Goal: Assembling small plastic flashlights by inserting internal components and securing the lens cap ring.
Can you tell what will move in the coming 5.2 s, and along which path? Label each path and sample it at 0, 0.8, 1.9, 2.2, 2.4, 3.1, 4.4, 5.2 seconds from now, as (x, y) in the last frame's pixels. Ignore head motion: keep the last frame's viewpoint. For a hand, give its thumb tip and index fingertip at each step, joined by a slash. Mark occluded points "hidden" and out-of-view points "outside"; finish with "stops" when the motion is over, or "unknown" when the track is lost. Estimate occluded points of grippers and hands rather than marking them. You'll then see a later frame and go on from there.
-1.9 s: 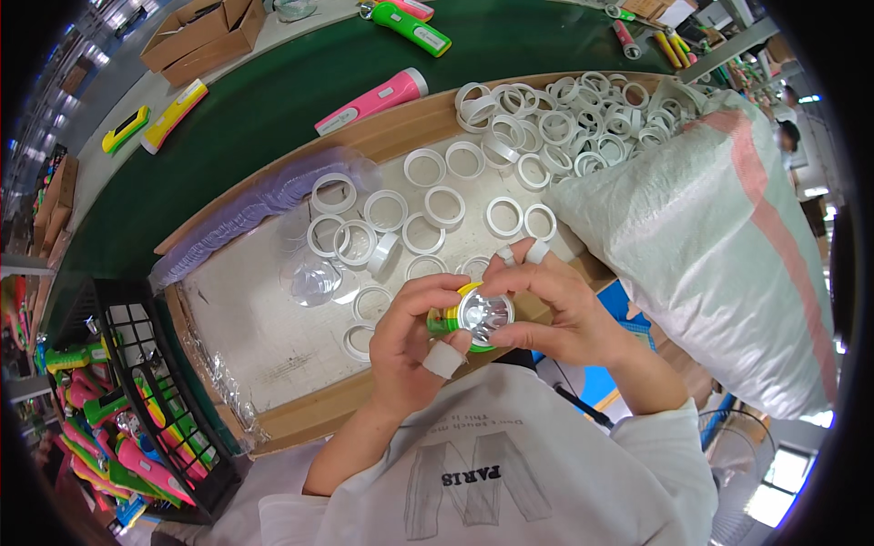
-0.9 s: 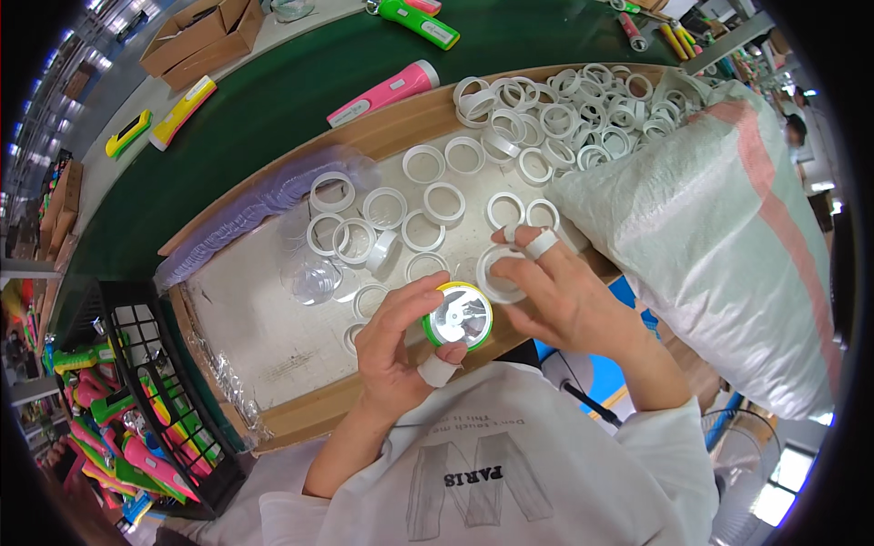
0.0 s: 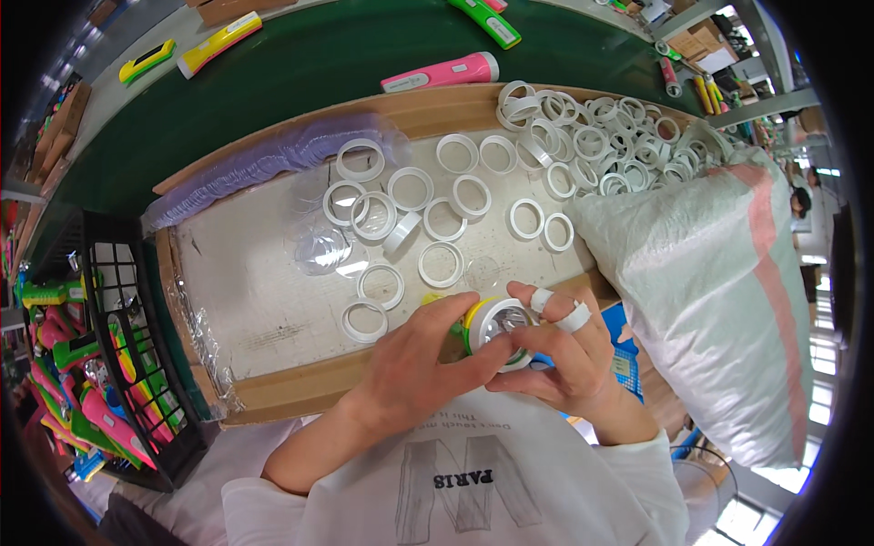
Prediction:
green and yellow flashlight: (472, 324) (492, 281) (485, 327) (478, 327) (478, 330) (480, 325) (530, 382) (500, 416)
white plastic lens ring: (504, 334) (523, 285) (532, 344) (517, 357) (521, 358) (524, 338) hidden (561, 377)
left hand: (479, 360)/(497, 321) (481, 313)/(517, 296) (516, 364)/(521, 340) (516, 369)/(512, 336) (515, 371)/(517, 346) (509, 358)/(518, 358) (510, 387)/(528, 347) (500, 445)/(542, 392)
right hand: (492, 377)/(520, 329) (530, 330)/(533, 274) (551, 370)/(530, 316) (559, 371)/(521, 331) (553, 374)/(529, 322) (534, 369)/(550, 306) (554, 398)/(524, 341) (554, 435)/(531, 371)

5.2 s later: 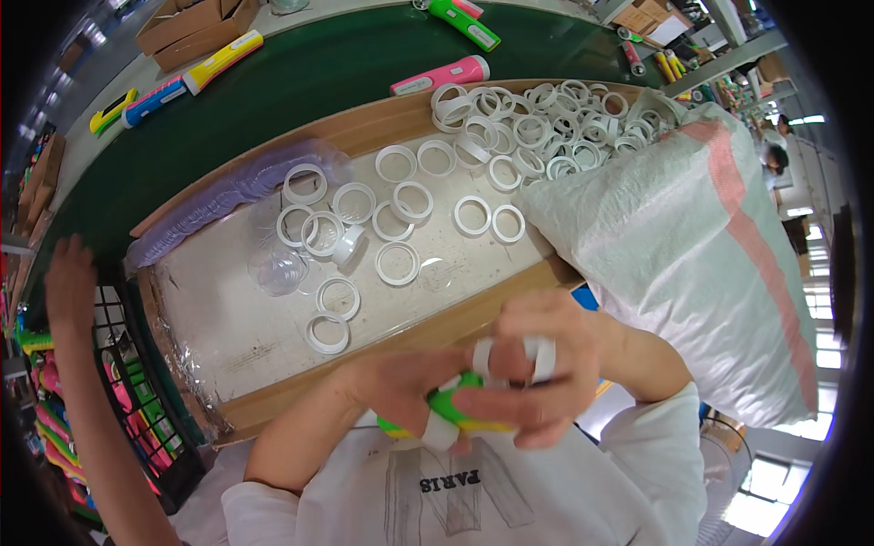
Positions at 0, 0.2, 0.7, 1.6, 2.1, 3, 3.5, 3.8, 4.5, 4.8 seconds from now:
green and yellow flashlight: (451, 407) (461, 311) (428, 321) (435, 305) (420, 320) stops
white plastic lens ring: (486, 359) (484, 297) (465, 303) (456, 307) (445, 328) (459, 331) (456, 338) (457, 334) (461, 325) (457, 334)
left hand: (463, 437)/(499, 381) (467, 364)/(475, 302) (450, 352)/(420, 281) (417, 342)/(433, 279) (439, 348)/(455, 327) (460, 348)/(456, 340) (456, 350)/(466, 348) (463, 359)/(463, 353) stops
right hand: (500, 420)/(466, 359) (470, 350)/(474, 265) (474, 332)/(448, 309) (453, 351)/(462, 291) (454, 370)/(457, 311) (481, 357)/(449, 298) (488, 363)/(446, 318) (504, 358)/(458, 332) (475, 366)/(446, 303) (477, 355)/(455, 299)

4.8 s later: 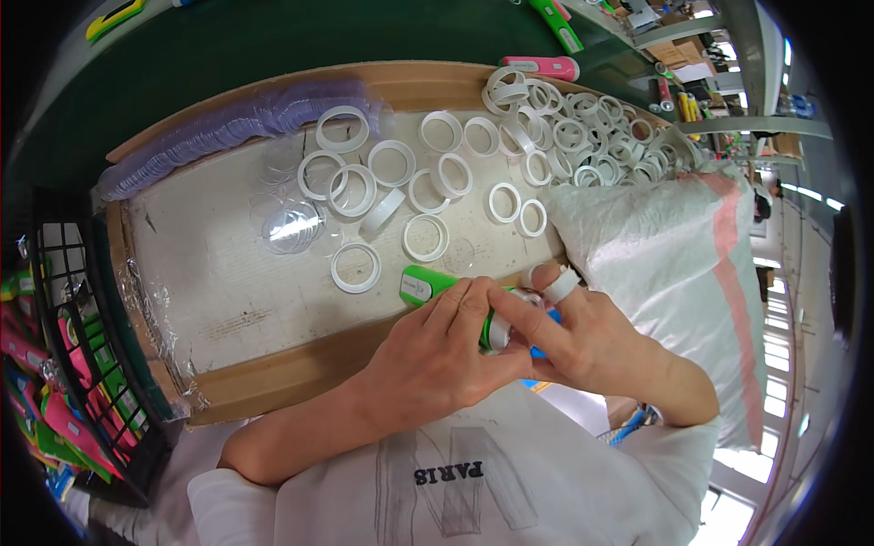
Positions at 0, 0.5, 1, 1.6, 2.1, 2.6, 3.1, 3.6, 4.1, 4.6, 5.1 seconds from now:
green and yellow flashlight: (453, 303) (474, 297) (515, 294) (504, 297) (490, 291) (484, 271) (488, 281) (494, 279) (489, 298) (492, 300) (484, 300)
white plastic lens ring: (503, 328) (525, 313) (572, 289) (565, 270) (542, 280) (556, 250) (556, 255) (552, 263) (552, 282) (558, 293) (514, 304)
left hand: (490, 352)/(498, 344) (491, 335)/(504, 328) (489, 327)/(521, 274) (507, 340)/(512, 271) (505, 335)/(492, 237) (503, 303)/(496, 249) (497, 312)/(484, 243) (500, 307)/(494, 240) (498, 327)/(493, 261) (492, 329)/(498, 258) (459, 320)/(496, 257)
right hand: (514, 349)/(513, 293) (507, 344)/(508, 282) (546, 304)/(561, 260) (600, 255)/(557, 282) (580, 267)/(520, 273) (592, 241)/(556, 235) (593, 249)/(568, 253) (591, 250)/(560, 255) (581, 242)/(561, 268) (541, 344)/(545, 283) (481, 360)/(526, 296)

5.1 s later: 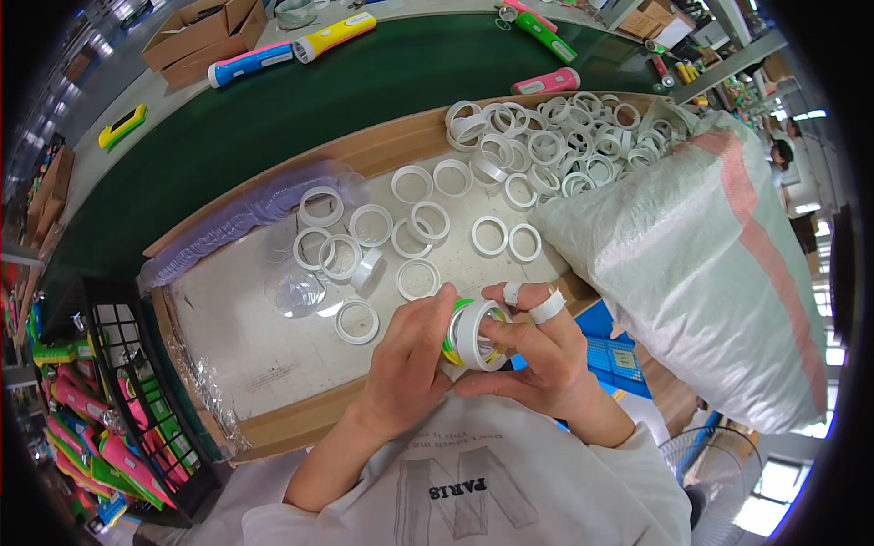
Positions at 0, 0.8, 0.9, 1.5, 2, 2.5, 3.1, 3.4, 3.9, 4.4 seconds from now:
green and yellow flashlight: (462, 334) (446, 353) (447, 354) (449, 344) (445, 344) (449, 347) (450, 344) (443, 347) (453, 342) (451, 337)
white plastic lens ring: (482, 334) (510, 367) (510, 368) (515, 359) (509, 360) (514, 362) (511, 354) (491, 365) (465, 341) (472, 339)
left hand: (450, 356)/(455, 294) (477, 390)/(482, 378) (477, 390)/(483, 380) (489, 379)/(487, 376) (483, 379)/(487, 372) (489, 387)/(490, 380) (490, 384)/(491, 371) (481, 386)/(488, 381) (466, 379)/(481, 353) (453, 369)/(478, 339)
right hand: (461, 391)/(488, 325) (501, 391)/(505, 357) (500, 392)/(503, 358) (519, 380)/(482, 338) (511, 381)/(487, 342) (517, 384)/(499, 340) (505, 379)/(501, 326) (510, 386)/(475, 347) (499, 367)/(479, 331) (492, 382)/(478, 333)

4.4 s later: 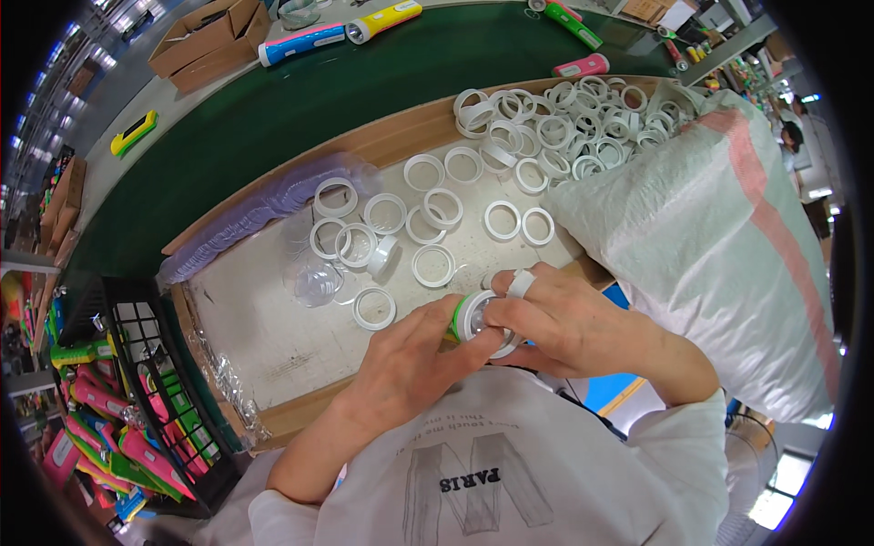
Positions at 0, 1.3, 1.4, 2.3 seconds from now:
green and yellow flashlight: (467, 319) (458, 331) (459, 335) (458, 338)
white plastic lens ring: (489, 324) (266, 289) (242, 266) (242, 266)
white plastic lens ring: (442, 207) (442, 207) (442, 207) (506, 263)
left hand: (470, 351)/(493, 320) (452, 354)/(463, 338) (455, 356)/(464, 340) (461, 361)/(470, 349)
right hand: (508, 364)/(493, 313) (326, 254)/(316, 213) (410, 211)/(409, 185) (504, 299)/(511, 281)

